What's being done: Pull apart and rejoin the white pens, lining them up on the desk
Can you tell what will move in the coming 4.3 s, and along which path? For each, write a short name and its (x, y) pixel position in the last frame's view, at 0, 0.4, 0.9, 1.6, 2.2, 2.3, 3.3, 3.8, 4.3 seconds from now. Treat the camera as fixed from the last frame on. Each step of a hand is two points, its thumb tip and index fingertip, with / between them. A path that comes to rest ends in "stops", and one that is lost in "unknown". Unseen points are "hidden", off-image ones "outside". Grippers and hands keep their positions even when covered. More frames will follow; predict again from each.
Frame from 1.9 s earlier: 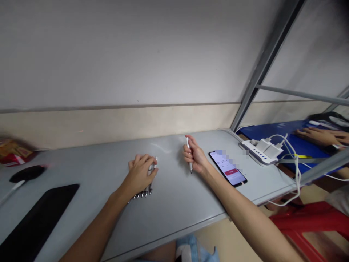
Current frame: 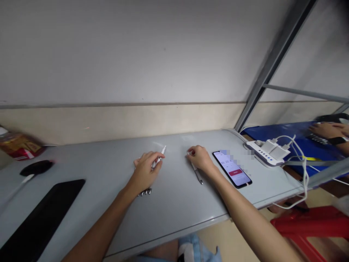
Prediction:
white pen: (157, 162) (160, 160) (166, 159) (166, 155) (168, 158) (168, 158) (172, 153) (169, 157) (169, 159)
left hand: (160, 162)/(164, 160) (163, 161)/(166, 160) (164, 161)/(165, 161) (155, 160)/(158, 166) (162, 162)/(161, 165) (162, 163)/(162, 164) (158, 161)/(165, 157) (161, 162)/(164, 162) (163, 163)/(165, 164)
right hand: (189, 156)/(187, 153) (186, 154)/(185, 147) (176, 152)/(178, 164) (175, 157)/(173, 152) (177, 157)/(177, 159) (177, 156)/(178, 161) (188, 153)/(182, 151) (181, 156)/(175, 156) (177, 155)/(176, 159)

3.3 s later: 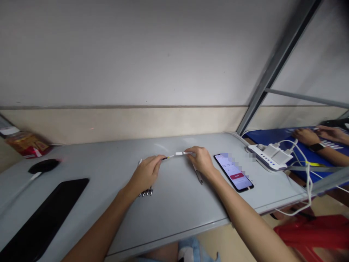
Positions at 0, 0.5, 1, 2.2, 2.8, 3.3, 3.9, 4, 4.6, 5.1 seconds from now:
white pen: (174, 155) (171, 158) (171, 161) (171, 161) (171, 160) (171, 160) (175, 156) (183, 156) (197, 154) (197, 154)
left hand: (160, 163)/(167, 158) (163, 164)/(165, 164) (165, 164)/(166, 166) (165, 164)/(166, 166) (164, 163)/(166, 166) (164, 164)/(165, 168) (163, 163)/(167, 164) (163, 163)/(168, 162) (157, 165)/(158, 163) (160, 166)/(160, 165)
right hand: (190, 155)/(184, 153) (182, 158)/(177, 157) (179, 157)/(177, 161) (180, 158)/(180, 161) (181, 157)/(182, 163) (179, 164)/(176, 158) (182, 150)/(181, 155) (188, 144)/(185, 148) (197, 140)/(195, 135) (196, 140)/(194, 136)

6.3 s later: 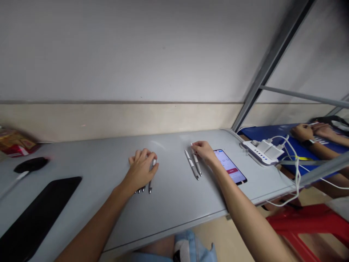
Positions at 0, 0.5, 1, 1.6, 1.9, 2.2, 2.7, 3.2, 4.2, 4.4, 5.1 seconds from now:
white pen: (196, 160) (195, 164) (196, 164) (197, 174) stops
white pen: (152, 175) (152, 175) (153, 174) (154, 171) (158, 169) (165, 163) (167, 158) (165, 156) (165, 158) (166, 157) (168, 153)
left hand: (156, 163)/(156, 161) (157, 164)/(156, 163) (158, 164)/(157, 163) (157, 168)/(159, 166) (162, 165)/(162, 164) (166, 164)/(167, 163) (158, 161)/(161, 166) (159, 160)/(158, 166) (159, 161)/(159, 165) (159, 160)/(159, 165) (155, 159)/(161, 156)
right hand: (192, 147)/(192, 149) (193, 154)/(192, 154) (192, 154)/(190, 154) (190, 151)/(191, 154) (183, 150)/(182, 146) (172, 160)/(170, 161) (176, 152)/(180, 163) (175, 154)/(174, 157) (177, 154)/(178, 159) (177, 156)/(175, 152) (186, 151)/(180, 149)

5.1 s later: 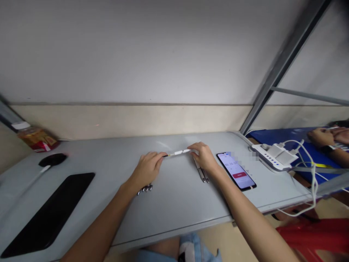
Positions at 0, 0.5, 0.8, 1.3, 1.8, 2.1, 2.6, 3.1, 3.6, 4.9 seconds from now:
white pen: (174, 154) (174, 155) (172, 157) (172, 158) (173, 158) (173, 158) (173, 157) (173, 157) (172, 159) (202, 152)
left hand: (162, 159)/(167, 156) (163, 159)/(167, 158) (165, 161)/(165, 163) (165, 161)/(167, 163) (166, 161)/(167, 164) (166, 161)/(167, 165) (166, 160)/(167, 164) (166, 160)/(167, 164) (164, 161)/(165, 166) (162, 158)/(162, 157)
right hand: (193, 152)/(186, 150) (189, 154)/(184, 152) (184, 158)/(180, 154) (183, 158)/(183, 159) (183, 159)/(182, 156) (183, 158)/(183, 158) (184, 157)/(184, 162) (182, 159)/(183, 160) (180, 160)/(184, 165) (200, 138)/(199, 133)

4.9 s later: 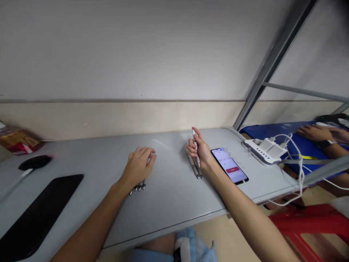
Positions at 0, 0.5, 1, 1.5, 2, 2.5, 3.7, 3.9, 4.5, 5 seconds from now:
white pen: (196, 148) (196, 149) (197, 148) (199, 149) (200, 161) (200, 163) (203, 175) stops
white pen: (146, 179) (146, 179) (147, 171) (150, 171) (150, 171) (150, 172) (162, 167) (165, 162) (166, 156) (165, 153)
left hand: (155, 156)/(156, 155) (150, 159)/(151, 158) (153, 160)/(151, 156) (156, 161)/(152, 159) (156, 161)/(152, 160) (156, 161)/(153, 160) (165, 163)/(166, 162) (166, 163)/(167, 162) (156, 159)/(159, 164) (154, 158)/(158, 163)
right hand: (194, 135)/(193, 130) (193, 134)/(193, 129) (194, 134)/(194, 130) (194, 136)/(194, 136) (196, 150)/(195, 149) (197, 152)/(195, 151) (176, 157)/(173, 148) (173, 157)/(172, 160) (176, 151)/(180, 163) (174, 155)/(172, 152)

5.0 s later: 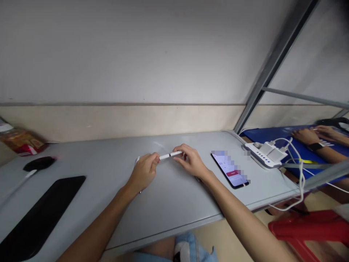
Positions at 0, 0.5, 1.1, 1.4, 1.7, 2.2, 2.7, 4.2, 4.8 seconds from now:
left hand: (156, 161)/(159, 165) (161, 161)/(161, 163) (161, 161)/(161, 163) (160, 160)/(159, 166) (159, 159)/(164, 156) (158, 160)/(163, 158) (159, 161)/(164, 159) (159, 161)/(162, 163) (157, 162)/(159, 165)
right hand: (175, 158)/(173, 155) (178, 156)/(177, 157) (178, 157)/(177, 161) (182, 158)/(178, 157) (187, 153)/(184, 152) (183, 154)/(180, 154) (182, 155)/(178, 154) (176, 160)/(175, 157) (175, 158)/(178, 167)

